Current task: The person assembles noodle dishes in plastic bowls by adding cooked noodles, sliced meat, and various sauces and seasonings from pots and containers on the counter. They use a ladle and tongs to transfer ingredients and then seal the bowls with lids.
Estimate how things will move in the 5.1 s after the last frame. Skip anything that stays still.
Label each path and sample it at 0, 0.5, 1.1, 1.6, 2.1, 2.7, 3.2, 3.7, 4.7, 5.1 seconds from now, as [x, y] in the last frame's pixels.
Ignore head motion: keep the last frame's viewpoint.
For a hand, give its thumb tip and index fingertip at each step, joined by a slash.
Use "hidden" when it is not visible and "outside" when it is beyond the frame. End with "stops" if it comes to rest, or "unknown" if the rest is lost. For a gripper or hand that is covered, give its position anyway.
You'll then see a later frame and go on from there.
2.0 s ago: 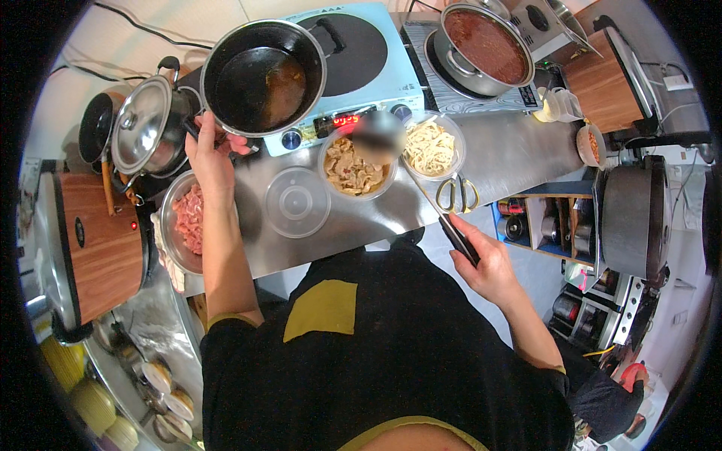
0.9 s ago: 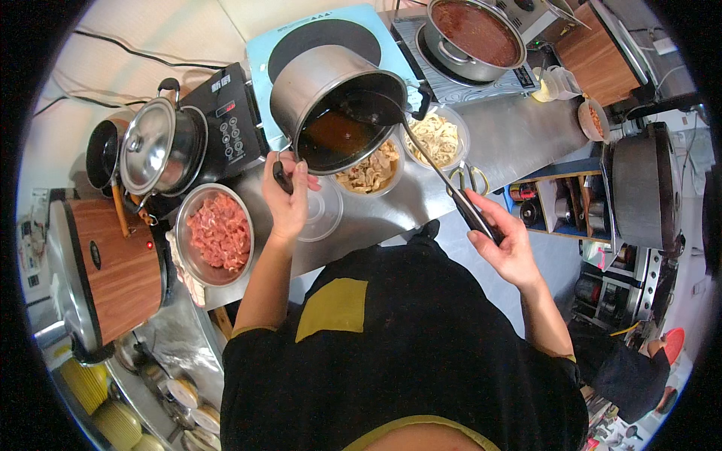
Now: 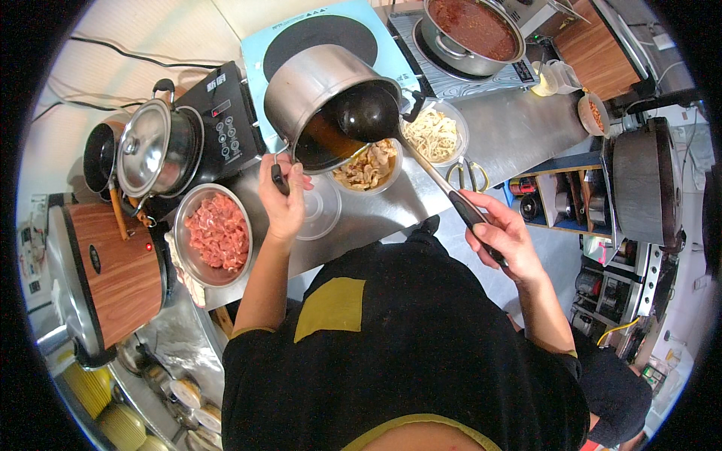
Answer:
steel pot with dark interior and black handles: [332, 106] [317, 97] [313, 49] stops
black ladle with steel shaft: [426, 167] [441, 192] [541, 79] [535, 62] [538, 62] [443, 160] [445, 153] [536, 56] [463, 25] [363, 40]
plastic bowl of cooked sliced meat: [365, 161] [365, 161] [365, 161] [365, 161] [365, 161] [365, 161] [365, 161] [365, 161] [352, 165] [355, 173]
left hand: [297, 164]/[294, 170] [274, 145]/[274, 151] [271, 87]/[269, 95] [250, 70]/[269, 82] [237, 105]/[254, 105] [225, 149]/[233, 148] [289, 186]/[297, 185] [350, 194]/[352, 191] [326, 200]/[333, 183] [312, 201]/[330, 183]
right hand: [479, 229]/[464, 196] [492, 242]/[475, 220] [576, 130]/[558, 111] [548, 91]/[545, 79] [587, 95]/[564, 88] [511, 190]/[484, 178] [527, 180]/[494, 173] [589, 92]/[565, 81] [545, 69]/[515, 58] [388, 24]/[389, 37]

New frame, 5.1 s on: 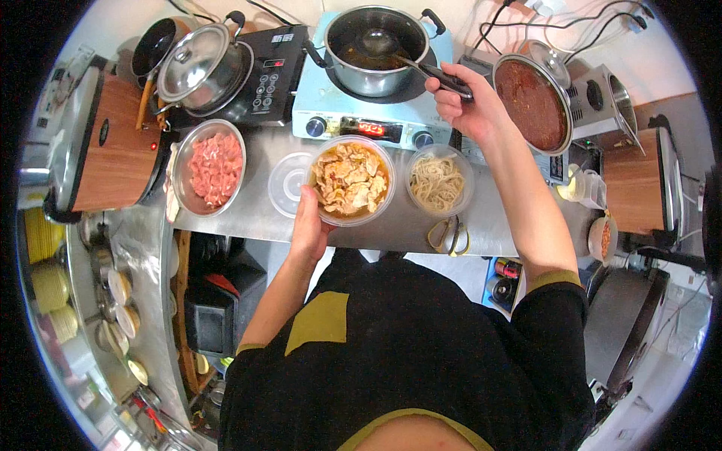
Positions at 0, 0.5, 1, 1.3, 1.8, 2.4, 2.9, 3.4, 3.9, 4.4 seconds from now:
plastic bowl of cooked sliced meat: [351, 180] [363, 183] [351, 167] [365, 168] [403, 191] [413, 196] [420, 200] [422, 196] [422, 200] [392, 185]
gold-handled scissors: [450, 230] [450, 230] [450, 230] [459, 230] [464, 250] [482, 231] [488, 230] [478, 233] [471, 202] [505, 223]
left hand: [303, 184]/[328, 177] [314, 173]/[341, 171] [306, 158]/[339, 157] [315, 153]/[347, 152] [361, 164]/[387, 168] unknown
right hand: [446, 65]/[441, 77] [394, 149]/[396, 141] [464, 229]/[469, 217] [454, 241]/[472, 220] [479, 275]/[482, 245] [496, 249]/[494, 234] [509, 252]/[502, 227] [486, 264]/[492, 238] [486, 233]/[489, 204] [498, 250]/[512, 225]

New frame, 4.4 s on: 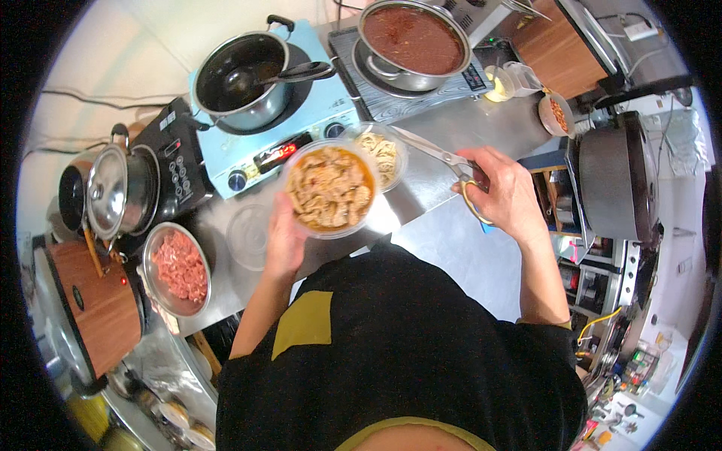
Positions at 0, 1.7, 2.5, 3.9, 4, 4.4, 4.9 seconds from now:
plastic bowl of cooked sliced meat: [332, 188] hidden [491, 107] [477, 105] [477, 105] [481, 102] [489, 99]
gold-handled scissors: [453, 162] [437, 141] stops
small grey metal spoon: hidden [498, 97] [521, 102] [530, 86] stops
steel spoon with gold tip: hidden [542, 88] [542, 88] [539, 82] [535, 81] [521, 85] [530, 87]
right hand: [462, 190]/[462, 159] [513, 102]/[512, 99] [543, 112]/[541, 108] [544, 89]/[548, 92] [542, 87]/[545, 89] [523, 89]/[525, 91] [539, 89]/[539, 92]

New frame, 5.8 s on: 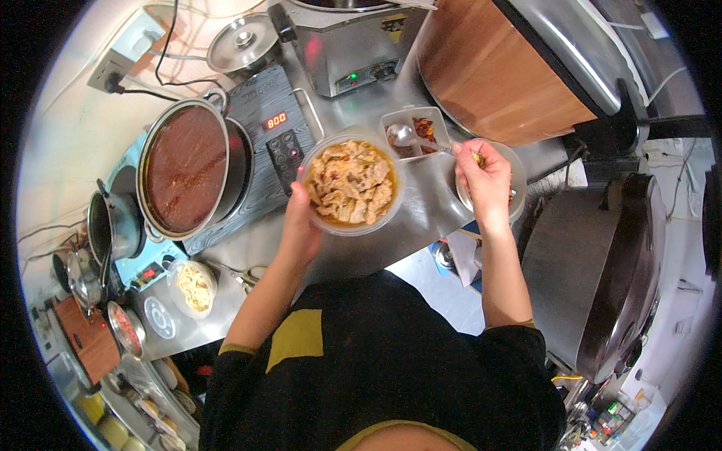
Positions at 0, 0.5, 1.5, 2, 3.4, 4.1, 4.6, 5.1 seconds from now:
plastic bowl of cooked sliced meat: [351, 184] [324, 192] [368, 176] [358, 178] [353, 179] [343, 189] [307, 197] [301, 169]
steel spoon with gold tip: [428, 143] [442, 135] [426, 154] [449, 130] [445, 134] [437, 143] [440, 153] [440, 153]
left hand: [292, 181]/[322, 169] [263, 195]/[297, 180] [311, 167]/[343, 160] [301, 173]/[330, 163] [295, 174]/[326, 164] [283, 186]/[314, 172] [250, 207]/[286, 184] [239, 184]/[278, 161]
right hand: [453, 149]/[453, 156] [447, 137]/[453, 138] [452, 154]/[455, 157] [465, 136]/[471, 137] [466, 138]/[467, 144] [447, 141]/[454, 131] [407, 3]/outside outside

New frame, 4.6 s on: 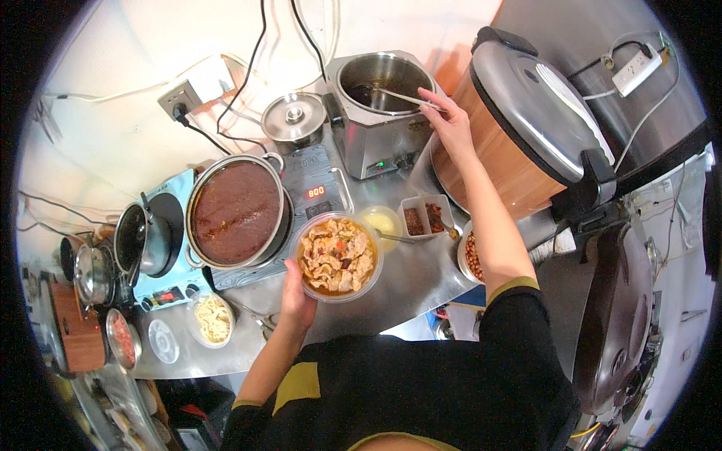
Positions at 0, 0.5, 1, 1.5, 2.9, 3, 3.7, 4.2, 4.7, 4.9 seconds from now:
plastic bowl of cooked sliced meat: [336, 257] [336, 233] [352, 180] [350, 171] [347, 164] [343, 163] [314, 274] [281, 313] [281, 317] [258, 332]
long steel ladle: [406, 98] [427, 94] [441, 102] [436, 145] [416, 163] [431, 172] [391, 109] [404, 104] stops
left hand: [289, 257]/[318, 245] [285, 236]/[316, 224] [304, 182]/[331, 174] [301, 170]/[332, 161] [298, 164]/[329, 157] [298, 164]/[328, 156] [258, 287]/[291, 266] [230, 342]/[255, 311] [231, 361]/[255, 329] [214, 371]/[233, 338]
right hand: [426, 106]/[424, 91] [452, 81]/[443, 83] [526, 95]/[507, 95] [525, 150]/[506, 143] [507, 244]/[497, 229] [523, 207]/[506, 198] [419, 124]/[420, 101] [429, 82]/[433, 83] [431, 84]/[431, 86] [470, 106]/[472, 96]

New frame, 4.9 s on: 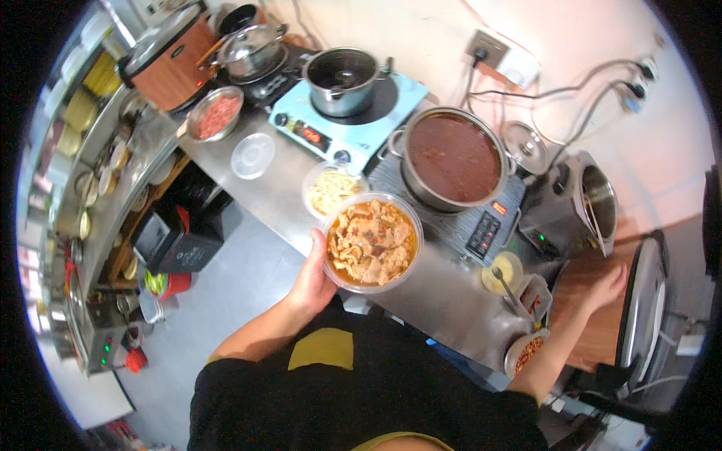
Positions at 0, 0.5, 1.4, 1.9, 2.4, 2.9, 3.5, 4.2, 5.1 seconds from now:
plastic bowl of cooked sliced meat: [372, 242] [201, 207] [134, 160] [134, 145] [142, 139] [139, 132] stops
clear round plastic lid: [253, 156] [253, 156] [146, 143] [135, 144] [144, 140] [140, 132] stops
clear round plastic lid: hidden hidden hidden hidden hidden hidden [131, 123] [210, 153] [241, 127]
left hand: [310, 228]/[349, 224] [182, 218]/[213, 211] [134, 174]/[147, 171] [134, 158]/[143, 160] [141, 148]/[137, 146] [145, 146]/[142, 138] [137, 133]/[138, 133] [237, 155]/[241, 146] [309, 75]/[311, 80]
right hand: [617, 266]/[622, 261] [300, 215]/[300, 201] [155, 147]/[148, 139] [146, 145]/[144, 136] [162, 139]/[171, 134] [146, 144]/[147, 133] [142, 136]/[154, 122] [303, 132]/[319, 125] [346, 128]/[337, 111]

